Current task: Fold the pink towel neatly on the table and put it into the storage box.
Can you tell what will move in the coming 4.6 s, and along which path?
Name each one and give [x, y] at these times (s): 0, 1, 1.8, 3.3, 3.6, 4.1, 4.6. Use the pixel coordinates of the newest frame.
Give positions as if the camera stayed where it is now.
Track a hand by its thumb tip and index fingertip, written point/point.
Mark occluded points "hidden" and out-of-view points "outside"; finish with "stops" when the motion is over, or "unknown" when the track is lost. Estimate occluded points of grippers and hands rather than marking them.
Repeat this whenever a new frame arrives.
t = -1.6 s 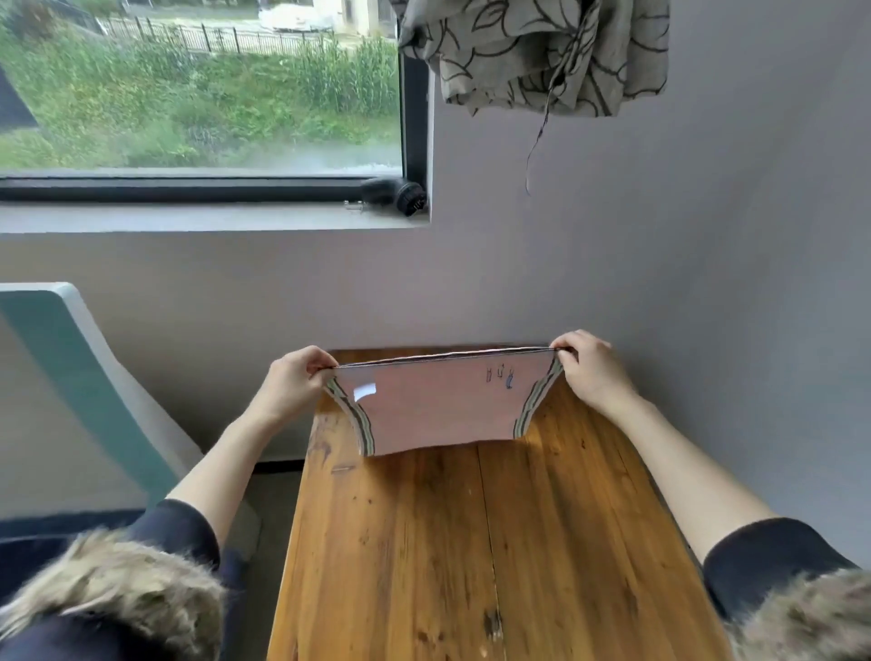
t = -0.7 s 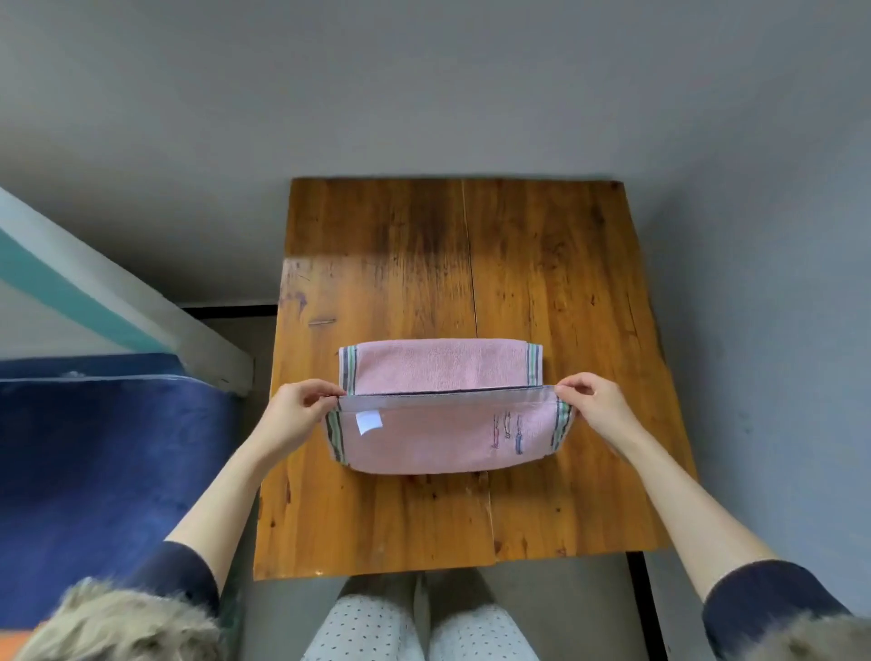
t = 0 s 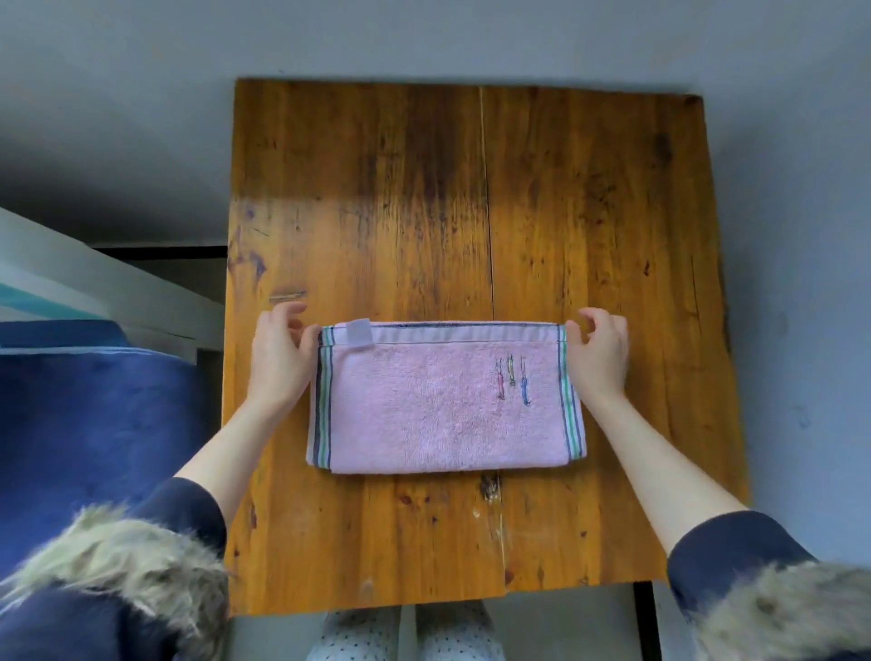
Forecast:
pink towel with striped edges: [446, 397] [448, 398] [435, 382] [516, 390] [508, 385] stops
left hand: [314, 322]/[304, 304] [327, 386]/[310, 380] [322, 361]/[305, 343] [499, 383]/[511, 354] [517, 396]/[509, 348] [501, 373]/[497, 334] [500, 375]/[494, 331]
right hand: [572, 321]/[577, 312] [424, 409]/[433, 365] [405, 384]/[421, 333] [560, 381]/[551, 386] [562, 336]/[561, 320] [523, 361]/[536, 323] [528, 372]/[534, 330]

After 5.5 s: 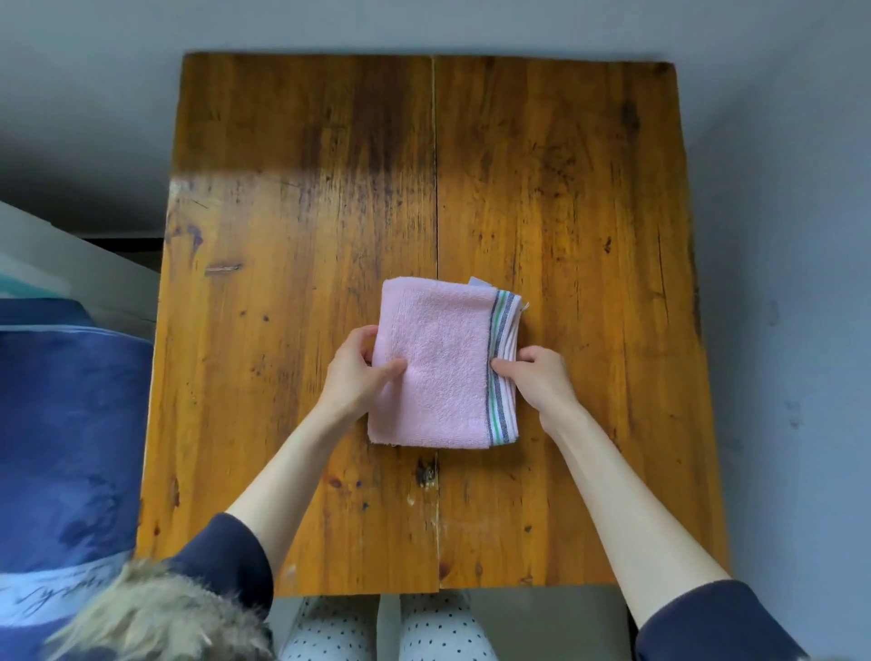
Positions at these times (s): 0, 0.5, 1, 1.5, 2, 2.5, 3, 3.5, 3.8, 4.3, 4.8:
pink towel with striped edges: [445, 364] [388, 398] outside outside outside outside outside outside outside outside outside
left hand: [403, 357]/[382, 328] [333, 413]/[311, 370] outside outside outside outside outside outside outside outside outside
right hand: [496, 360]/[496, 357] [436, 364]/[434, 345] outside outside outside outside outside outside outside outside outside

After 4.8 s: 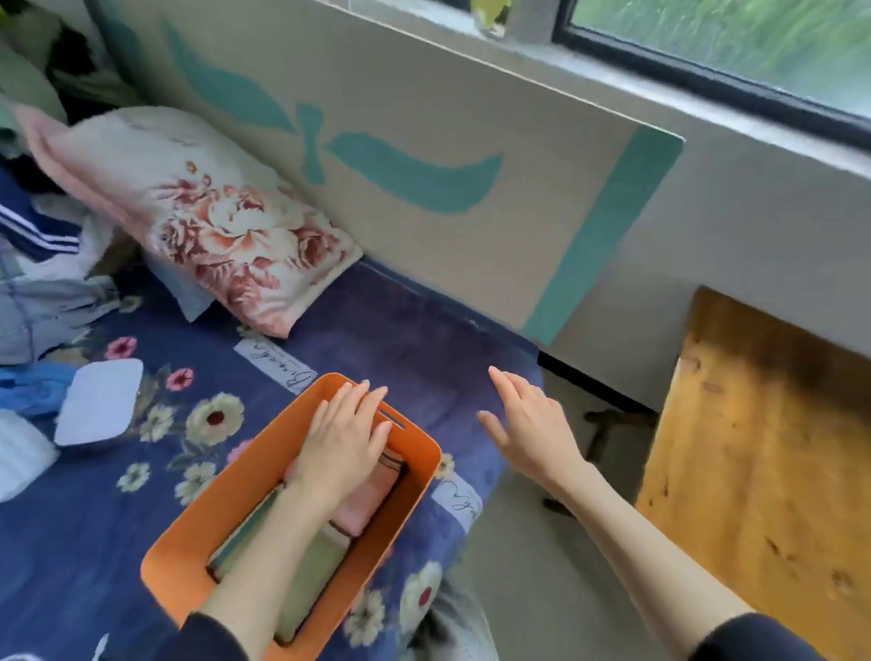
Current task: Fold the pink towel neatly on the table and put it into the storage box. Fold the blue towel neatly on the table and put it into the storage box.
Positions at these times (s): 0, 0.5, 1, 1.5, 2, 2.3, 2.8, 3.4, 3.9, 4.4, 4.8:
left hand: [386, 419]/[381, 381] outside/[729, 603] unknown
right hand: [479, 407]/[490, 361] outside unknown

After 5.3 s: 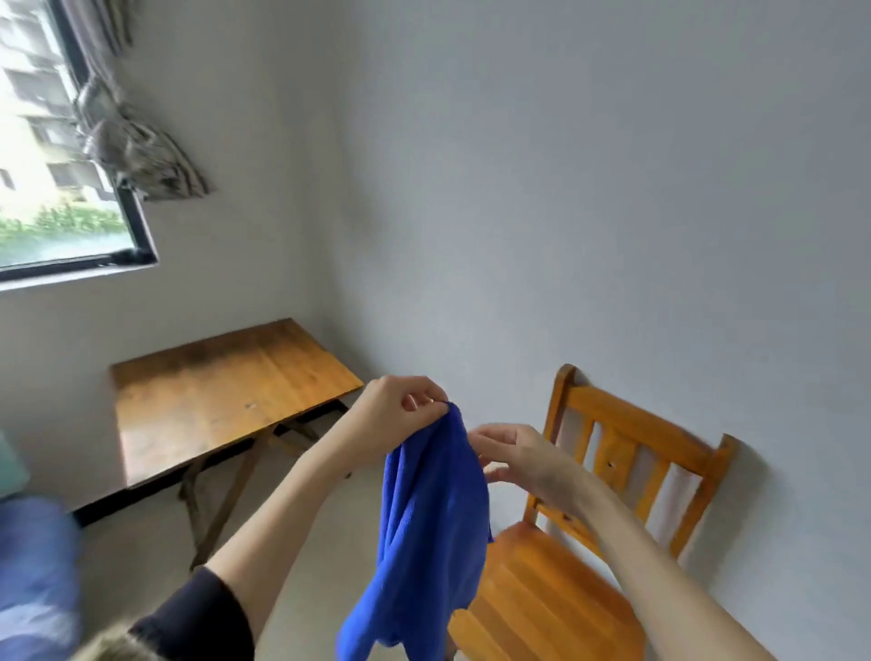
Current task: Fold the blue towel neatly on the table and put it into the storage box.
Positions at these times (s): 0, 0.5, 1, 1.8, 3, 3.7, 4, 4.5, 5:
blue towel: [426, 538] [249, 457] [257, 377] [207, 354] [236, 388] [230, 391] [230, 392] [224, 396] [232, 392]
left hand: [448, 402]/[453, 409] [241, 384]/[237, 390] [170, 378]/[177, 375] [159, 345]/[153, 351] [157, 395]/[154, 396] [165, 390]/[160, 387] [164, 394]/[160, 390] [226, 378]/[226, 373] [255, 375]/[251, 370]
right hand: [462, 435]/[451, 455] [285, 346]/[284, 361] [268, 303]/[270, 311] [260, 304]/[270, 309] [227, 364]/[228, 360] [202, 388]/[211, 380] [203, 388]/[211, 379] [255, 363]/[260, 358] [291, 354]/[294, 351]

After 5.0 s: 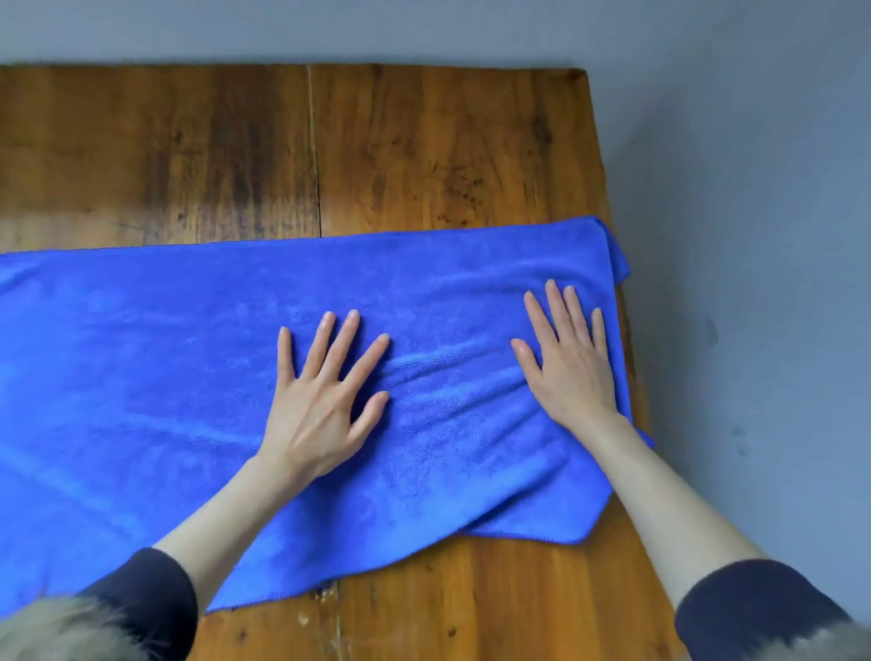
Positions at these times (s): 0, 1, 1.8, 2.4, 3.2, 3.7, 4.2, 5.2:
blue towel: [299, 409] [349, 403] [339, 421] [308, 411] [187, 450] outside [139, 440] [337, 547]
left hand: [378, 391]/[377, 337] [508, 444]/[505, 396] [511, 442]/[526, 457] [513, 454]/[520, 455] [287, 508]/[277, 525] outside outside [174, 410]/[180, 395]
right hand: [519, 341]/[534, 293] [701, 469]/[704, 464] [558, 497]/[543, 487] [631, 278]/[629, 297] [443, 198]/[446, 196] outside [170, 337]/[191, 287] [480, 473]/[502, 482]

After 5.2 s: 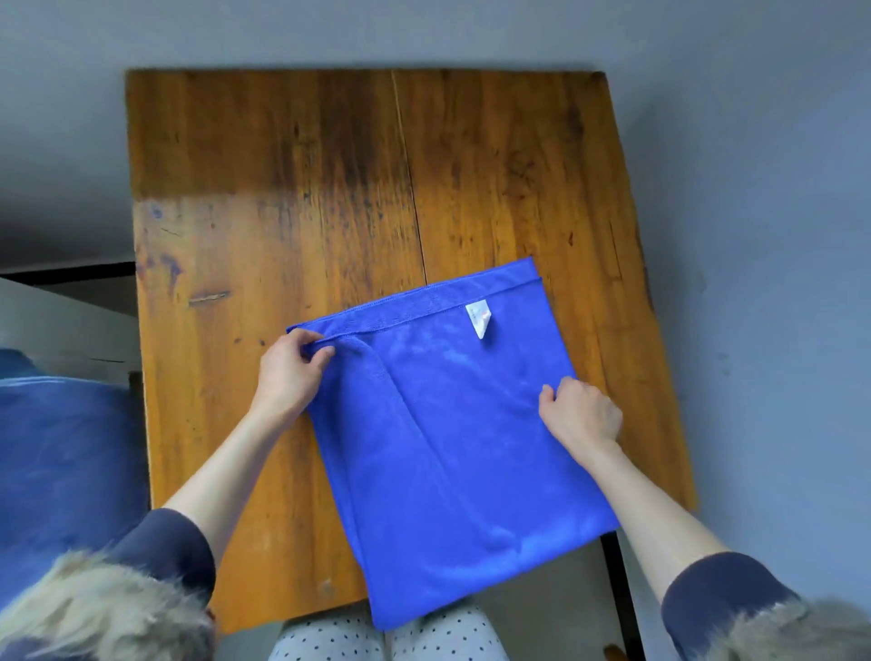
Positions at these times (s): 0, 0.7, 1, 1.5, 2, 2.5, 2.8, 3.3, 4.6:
blue towel: [456, 439] [465, 433] [462, 426] [460, 428] [463, 429] [464, 432] [464, 433] [468, 434] [374, 358]
left hand: [326, 345]/[321, 336] [309, 356]/[303, 362] [302, 325]/[301, 334] [307, 329]/[303, 329] [308, 323]/[302, 328] [309, 327]/[302, 334] [303, 325]/[300, 331] [278, 322]/[281, 329] outside
right hand: [553, 382]/[566, 390] [540, 290]/[542, 287] [543, 259]/[535, 259] [513, 264]/[511, 266] [507, 285]/[510, 289] [518, 289]/[519, 287] [516, 296]/[518, 295] [579, 257]/[581, 257] [813, 47]/[805, 33]

